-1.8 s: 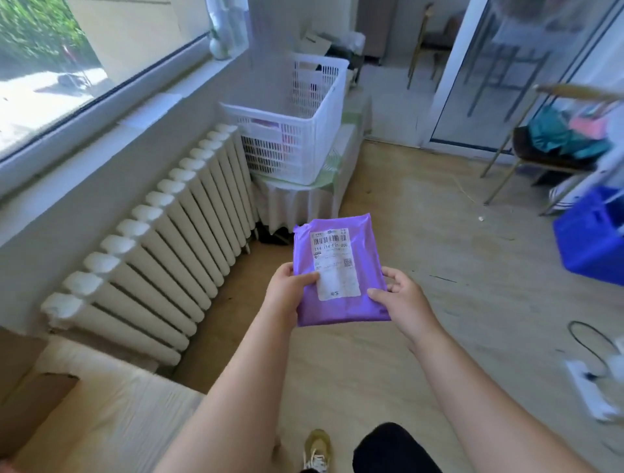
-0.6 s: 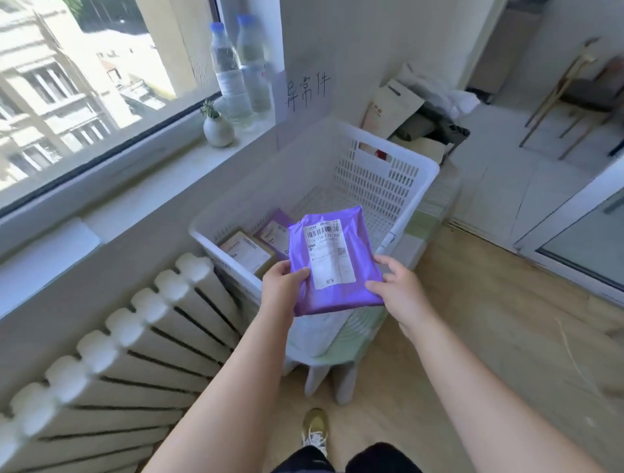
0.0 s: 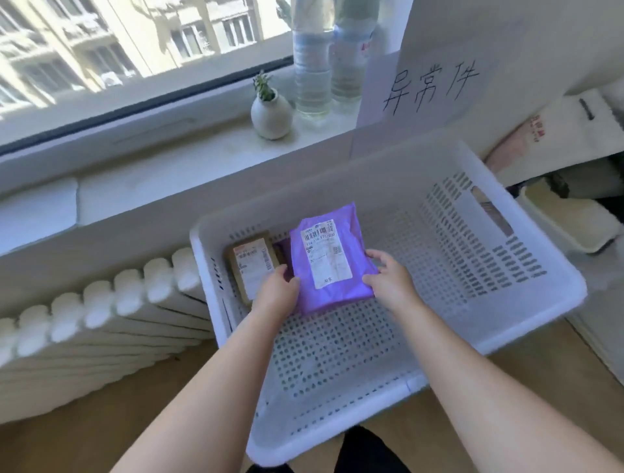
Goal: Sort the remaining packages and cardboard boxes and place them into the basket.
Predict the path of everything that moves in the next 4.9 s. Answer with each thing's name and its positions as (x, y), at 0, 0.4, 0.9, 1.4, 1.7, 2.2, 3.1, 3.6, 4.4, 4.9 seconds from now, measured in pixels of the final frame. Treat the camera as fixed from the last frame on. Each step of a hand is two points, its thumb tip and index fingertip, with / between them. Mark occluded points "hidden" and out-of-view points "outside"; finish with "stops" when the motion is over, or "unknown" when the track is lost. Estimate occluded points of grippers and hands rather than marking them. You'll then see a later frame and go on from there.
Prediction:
purple mailer bag with white label: (331, 257) (314, 251) (311, 259) (312, 264) (312, 264) (312, 264) hidden hidden hidden hidden
left hand: (297, 278)/(292, 270) (281, 297)/(277, 279) (267, 309)/(274, 272) (267, 320)/(276, 279) (248, 311)/(256, 270) outside/(25, 450) unknown
right hand: (371, 282)/(363, 256) (347, 261)/(333, 243) (326, 268)/(322, 249) (346, 284)/(336, 256) (324, 298)/(326, 263) (131, 396)/(118, 349) unknown

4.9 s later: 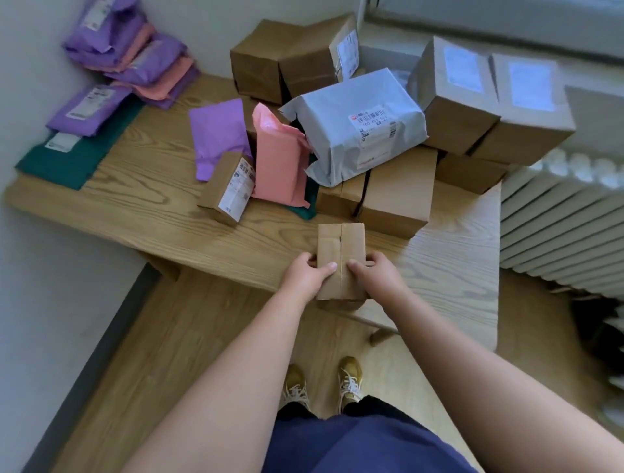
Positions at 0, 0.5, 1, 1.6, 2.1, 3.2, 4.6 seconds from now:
small cardboard box with blue-marked label: (341, 263) (344, 263) (345, 272) (356, 273) (363, 267) (366, 258) (360, 266)
left hand: (337, 261)/(315, 255) (340, 260)/(320, 262) (335, 269)/(315, 267) (336, 262)/(330, 279) (357, 272)/(342, 264) (355, 242)/(345, 243) (312, 270)/(333, 271)
right hand: (350, 259)/(363, 256) (354, 260)/(365, 254) (380, 272)/(373, 272) (377, 274)/(378, 269) (386, 263)/(376, 267) (387, 236)/(386, 245) (406, 254)/(394, 252)

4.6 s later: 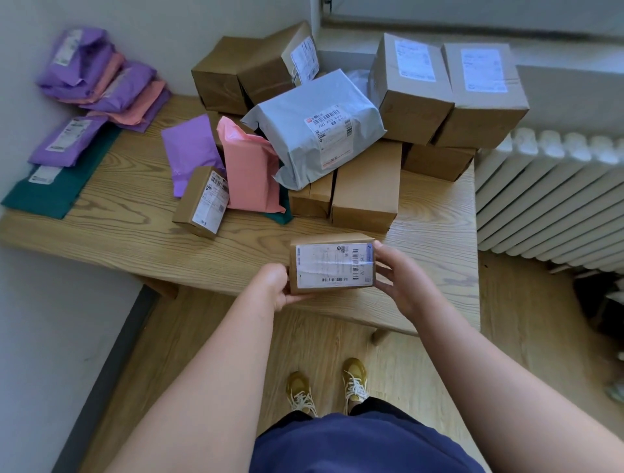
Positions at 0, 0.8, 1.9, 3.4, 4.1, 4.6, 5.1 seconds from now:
small cardboard box with blue-marked label: (332, 264) (338, 273) (299, 259) (93, 78) (134, 71) (117, 61) (117, 61)
left hand: (286, 272)/(305, 271) (320, 249)/(317, 266) (286, 248)/(279, 240) (94, 86)/(98, 81) (132, 90)/(140, 86) (146, 118)/(147, 109) (176, 157)/(182, 155)
right hand: (372, 247)/(363, 247) (349, 272)/(361, 249) (308, 229)/(317, 239) (126, 91)/(127, 96) (159, 88)/(168, 86) (167, 78)/(167, 77) (201, 125)/(209, 113)

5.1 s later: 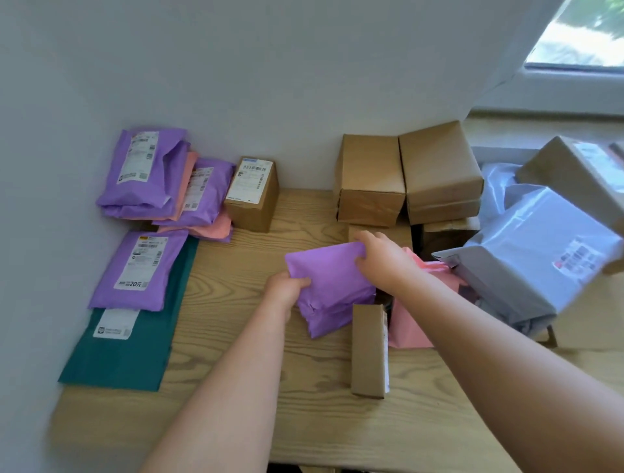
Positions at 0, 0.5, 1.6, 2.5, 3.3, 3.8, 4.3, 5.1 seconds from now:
purple mailer bag with yellow-marked label: (331, 285) (305, 245) (275, 255) (268, 258) (280, 265) (285, 264) (297, 261) (272, 220)
left hand: (308, 285)/(308, 279) (269, 250)/(271, 244) (239, 230)/(250, 220) (234, 213)/(240, 212) (242, 211)/(254, 213) (243, 209)/(253, 213) (243, 206)/(260, 210) (225, 216)/(232, 216)
right hand: (362, 255)/(357, 234) (355, 228)/(338, 231) (317, 213)/(322, 209) (316, 204)/(315, 193) (329, 211)/(329, 211) (337, 206)/(342, 204) (357, 208)/(351, 212) (334, 247)/(328, 238)

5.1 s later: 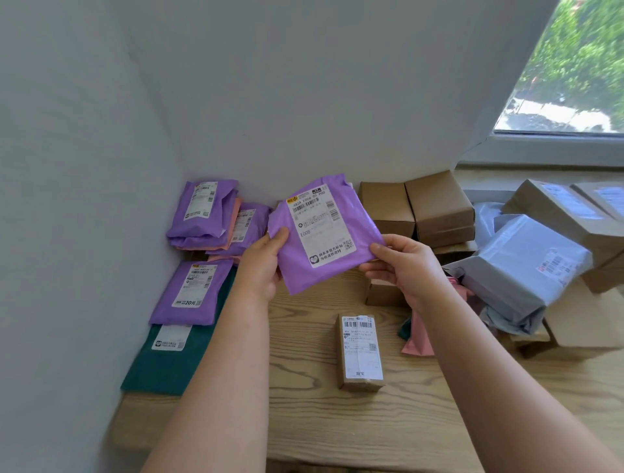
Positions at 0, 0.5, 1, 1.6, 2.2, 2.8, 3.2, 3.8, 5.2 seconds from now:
purple mailer bag with yellow-marked label: (324, 233) (317, 228) (335, 244) (334, 256) (330, 260) (335, 267) (333, 281) (323, 271) (360, 291)
left hand: (288, 232)/(294, 231) (317, 214)/(321, 223) (314, 235)/(320, 229) (313, 239)/(315, 237) (323, 237)/(317, 246) (311, 246)/(314, 238) (332, 253)/(337, 245) (291, 250)/(296, 250) (345, 289)/(347, 275)
right hand: (371, 248)/(366, 243) (350, 263)/(341, 257) (371, 237)/(378, 216) (372, 237)/(370, 207) (372, 226)/(366, 228) (369, 238)/(362, 219) (349, 241)/(350, 240) (374, 224)/(370, 208) (413, 285)/(404, 262)

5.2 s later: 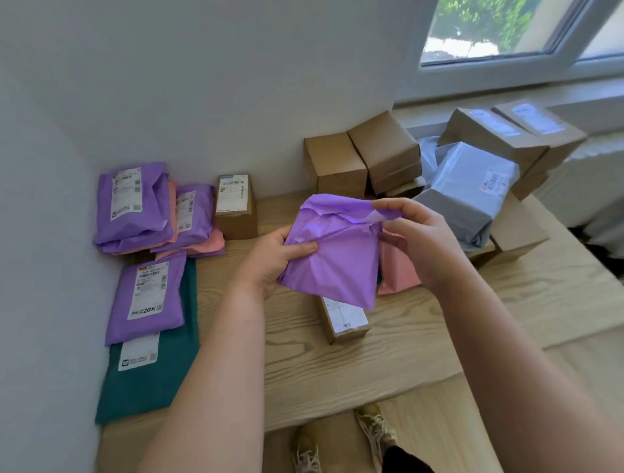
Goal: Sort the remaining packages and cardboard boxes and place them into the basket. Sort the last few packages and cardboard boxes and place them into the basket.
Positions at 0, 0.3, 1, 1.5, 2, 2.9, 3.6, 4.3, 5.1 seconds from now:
purple mailer bag with yellow-marked label: (334, 248) (444, 256) outside outside outside outside outside outside outside
left hand: (318, 250)/(316, 236) (418, 253)/(423, 241) outside outside outside outside outside outside outside
right hand: (385, 228)/(372, 208) (495, 258)/(491, 226) outside outside outside outside outside outside outside

